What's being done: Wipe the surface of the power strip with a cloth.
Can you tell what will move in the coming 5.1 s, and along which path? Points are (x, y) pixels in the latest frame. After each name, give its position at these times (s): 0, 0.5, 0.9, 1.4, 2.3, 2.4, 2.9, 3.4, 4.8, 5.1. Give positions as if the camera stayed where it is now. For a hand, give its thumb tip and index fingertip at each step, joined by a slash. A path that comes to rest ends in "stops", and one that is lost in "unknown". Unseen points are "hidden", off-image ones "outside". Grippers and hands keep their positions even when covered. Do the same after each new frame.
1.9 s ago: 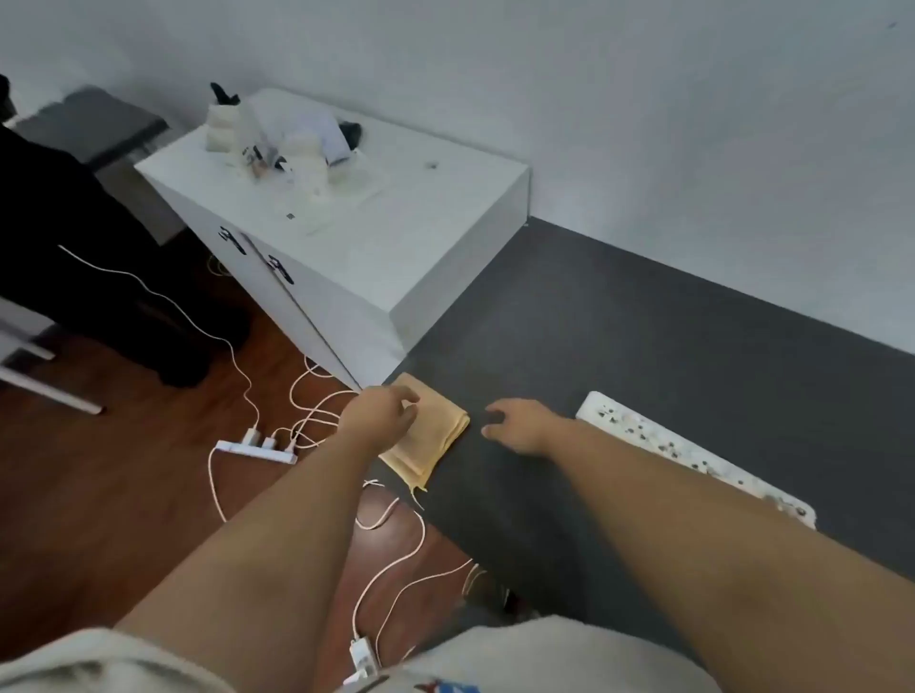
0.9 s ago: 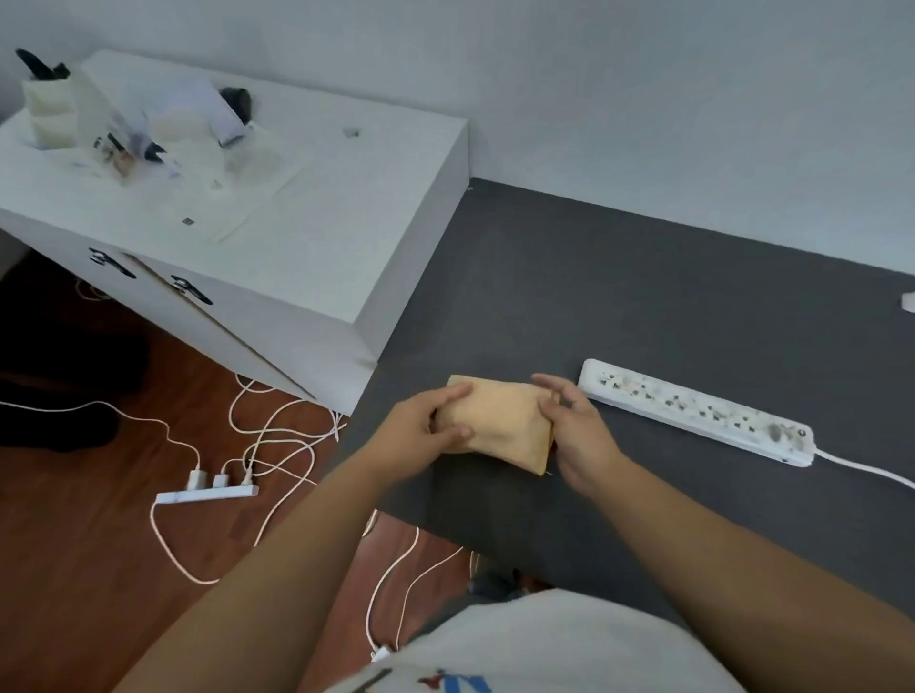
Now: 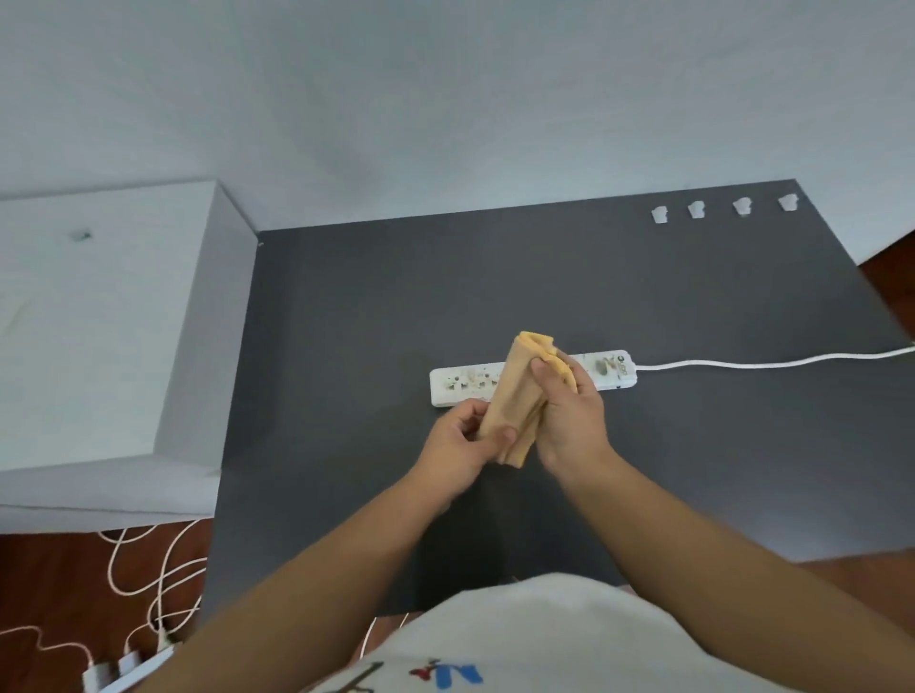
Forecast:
yellow cloth: (522, 396) (496, 399) (460, 402) (466, 397) (505, 362) (505, 367) (530, 366) (540, 373) (542, 389) (510, 398)
left hand: (515, 435)/(507, 423) (439, 411)/(422, 374) (450, 407)/(429, 352) (448, 403)/(428, 354) (447, 406)/(436, 361) (454, 408)/(438, 360) (475, 395)/(470, 357) (475, 396)/(470, 358) (475, 398)/(470, 359) (443, 409)/(436, 360)
right hand: (533, 363)/(541, 349) (479, 383)/(468, 375) (449, 394)/(438, 389) (469, 392)/(455, 385) (494, 348)/(483, 340) (497, 356)/(487, 348) (527, 358)/(517, 348) (537, 369)/(525, 358) (531, 380)/(522, 372) (498, 388)/(488, 380)

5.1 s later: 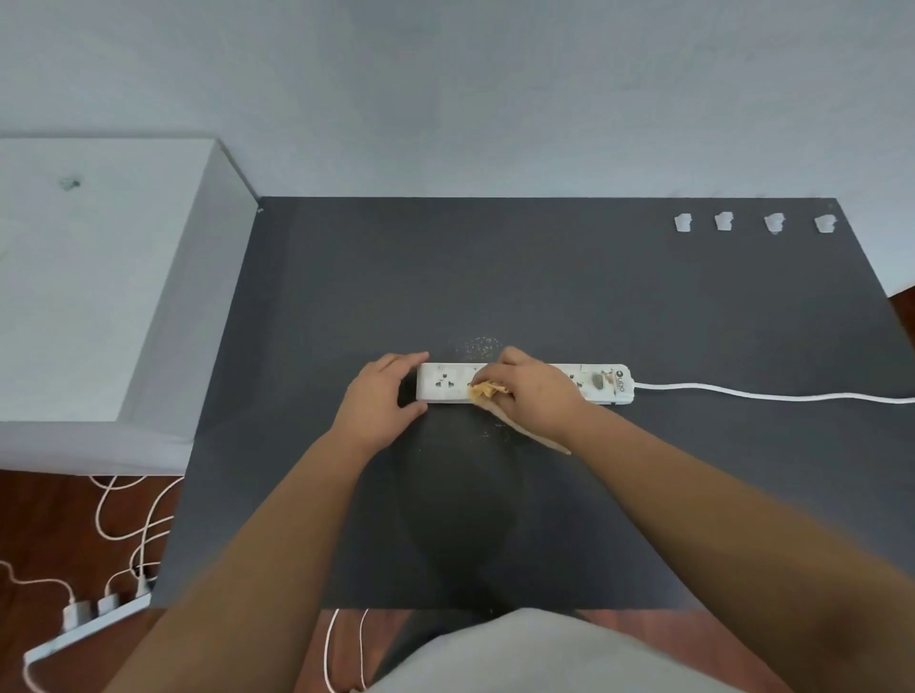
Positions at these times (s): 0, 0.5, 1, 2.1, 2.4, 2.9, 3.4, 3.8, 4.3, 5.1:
yellow cloth: (495, 403) (479, 389) (454, 370) (550, 390) (585, 392) (588, 402) (592, 410) (623, 390) (583, 373) (575, 382)
left hand: (425, 405)/(424, 353) (419, 407)/(419, 358) (419, 407)/(415, 354) (462, 410)/(466, 347) (503, 411)/(513, 356) (529, 403)/(538, 354) (537, 405)/(544, 355) (537, 405)/(544, 362) (538, 407)/(542, 361) (532, 406)/(525, 344)
right hand: (483, 391)/(475, 380) (477, 380)/(466, 366) (451, 364)/(444, 350) (543, 371)/(539, 359) (580, 373)/(576, 360) (582, 389)/(576, 377) (585, 397)/(576, 384) (613, 380)/(607, 368) (581, 372)/(570, 358) (576, 383)/(562, 366)

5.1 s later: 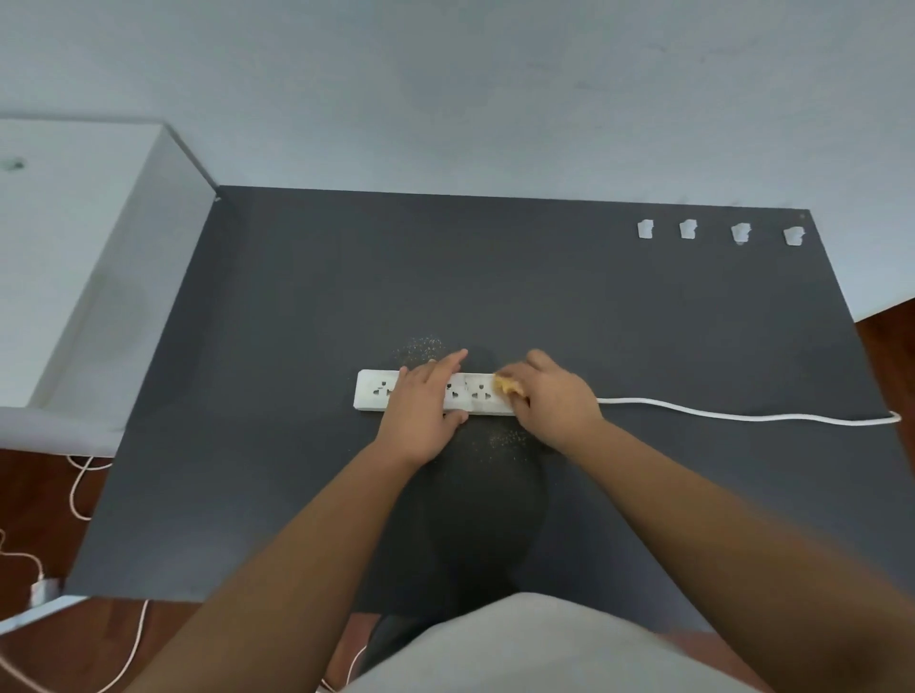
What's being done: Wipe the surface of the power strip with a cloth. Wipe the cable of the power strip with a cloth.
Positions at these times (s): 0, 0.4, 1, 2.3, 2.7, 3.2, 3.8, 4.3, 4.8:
yellow cloth: (509, 389) (559, 410) (561, 406) (593, 408) (546, 410) (559, 394) (542, 392) (615, 403) (596, 398)
left hand: (465, 411)/(461, 347) (494, 411)/(496, 365) (527, 409)/(531, 372) (527, 410)/(531, 372) (528, 409)/(530, 372) (527, 409)/(531, 371) (524, 411)/(525, 359) (523, 409)/(532, 371) (581, 410)/(588, 387)
right hand: (509, 389)/(498, 372) (554, 400)/(546, 385) (558, 406)/(548, 400) (589, 401)/(586, 396) (548, 407)/(539, 392) (558, 396)/(548, 383) (542, 394)/(533, 382) (612, 398)/(612, 392) (599, 400)/(594, 390)

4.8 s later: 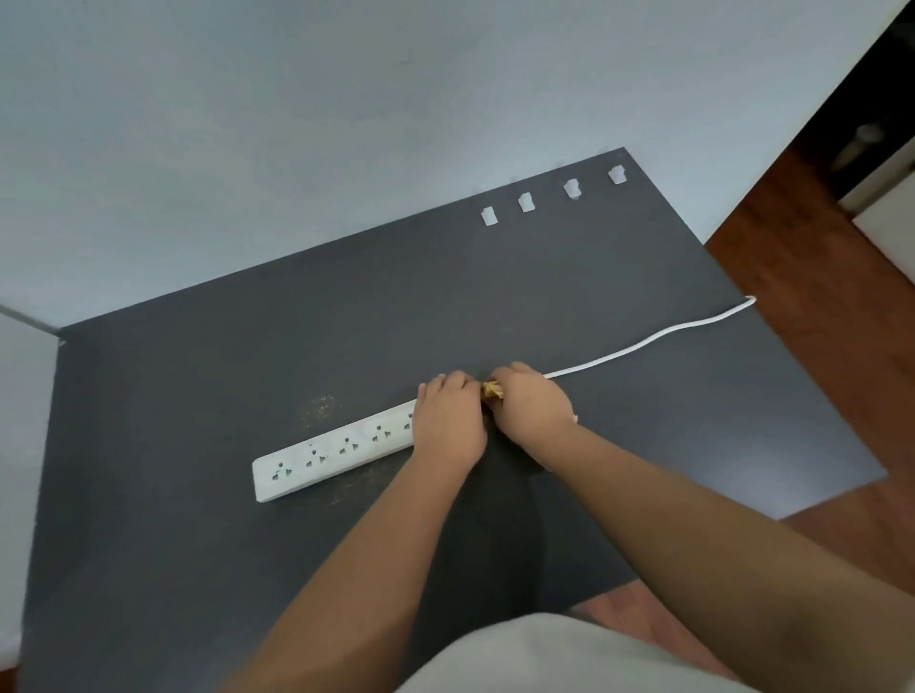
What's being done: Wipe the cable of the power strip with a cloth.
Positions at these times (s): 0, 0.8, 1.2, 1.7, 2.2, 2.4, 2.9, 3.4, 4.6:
yellow cloth: (493, 391) (610, 365) (605, 361) (661, 350) (601, 354) (695, 337) (750, 333) (700, 327) (576, 362)
left hand: (480, 409)/(482, 384) (479, 406)/(479, 381) (514, 393)/(506, 375) (547, 373)/(550, 372) (577, 368)/(578, 364) (578, 368)/(579, 369) (577, 370)/(580, 367) (580, 368)/(583, 364) (491, 402)/(483, 384)
right hand: (495, 393)/(490, 384) (612, 367)/(609, 361) (612, 362)/(610, 357) (652, 341)/(649, 342) (603, 354)/(602, 357) (686, 322)/(692, 331) (747, 310)/(741, 308) (697, 314)/(693, 308) (574, 359)/(570, 350)

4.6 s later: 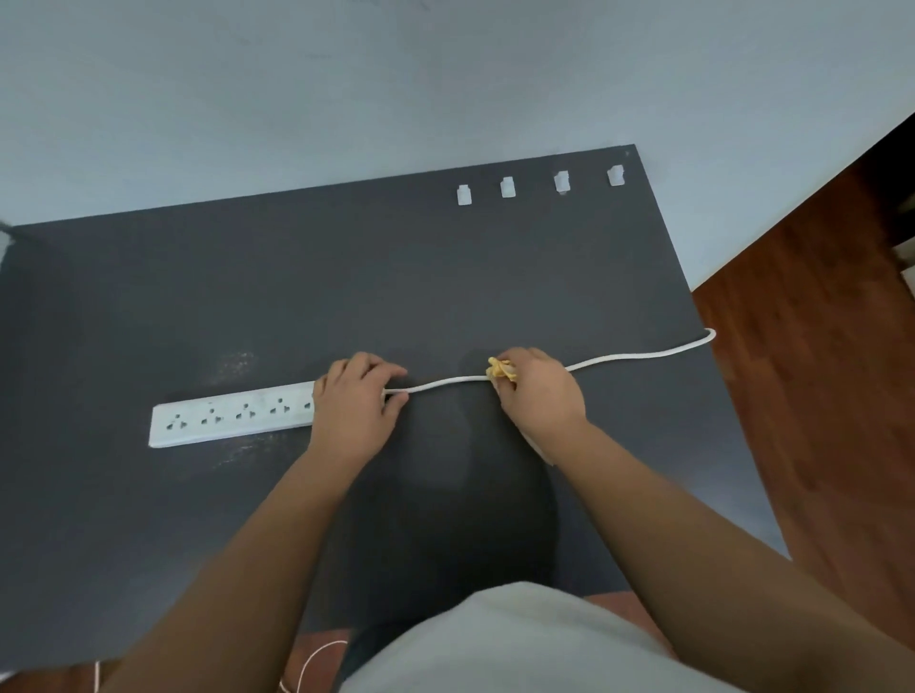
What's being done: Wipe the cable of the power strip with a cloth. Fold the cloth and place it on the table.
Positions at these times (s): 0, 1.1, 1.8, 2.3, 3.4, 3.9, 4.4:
yellow cloth: (502, 373) (373, 398) (295, 381) (205, 410) (175, 501) (124, 544) (17, 580)
left hand: (401, 396)/(399, 375) (354, 422)/(351, 370) (338, 402)/(342, 365) (242, 408)/(228, 370) (135, 489)/(198, 465) (170, 548)/(132, 458) (71, 570)/(29, 500)
right hand: (498, 370)/(501, 359) (385, 399)/(382, 381) (381, 334)/(363, 336) (289, 394)/(305, 347) (255, 420)/(236, 399) (229, 453)/(238, 413) (144, 464)/(171, 424)

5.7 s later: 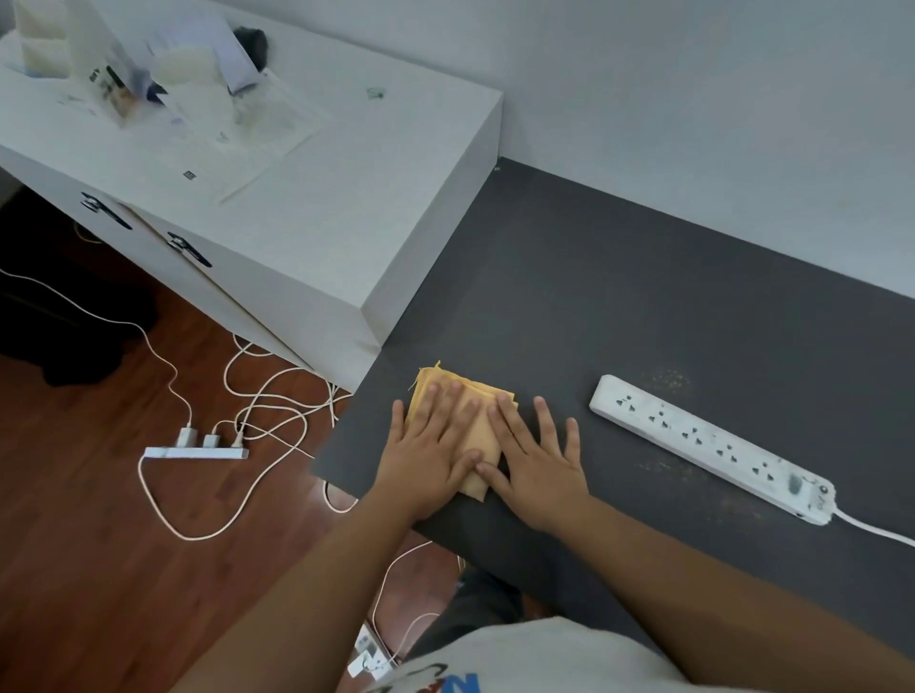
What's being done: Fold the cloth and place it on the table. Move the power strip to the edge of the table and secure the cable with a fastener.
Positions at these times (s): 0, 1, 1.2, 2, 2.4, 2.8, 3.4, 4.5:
yellow cloth: (465, 426) (497, 428) (497, 428) (497, 428) hidden hidden hidden hidden
white power strip with cable: (711, 447) (750, 460) (738, 456) (804, 387) (807, 295) (778, 249) (762, 230) (770, 230)
left hand: (476, 448)/(471, 397) (654, 448)/(672, 404) (665, 440)/(684, 394) (704, 372)/(734, 323) (718, 296)/(738, 252) (700, 256)/(713, 218) (688, 240)/(696, 218) (833, 316)/(836, 272)
right hand: (482, 457)/(496, 402) (814, 525)/(827, 471) (870, 541)/(868, 482) outside outside outside/(909, 344) (890, 311)/(877, 333) outside

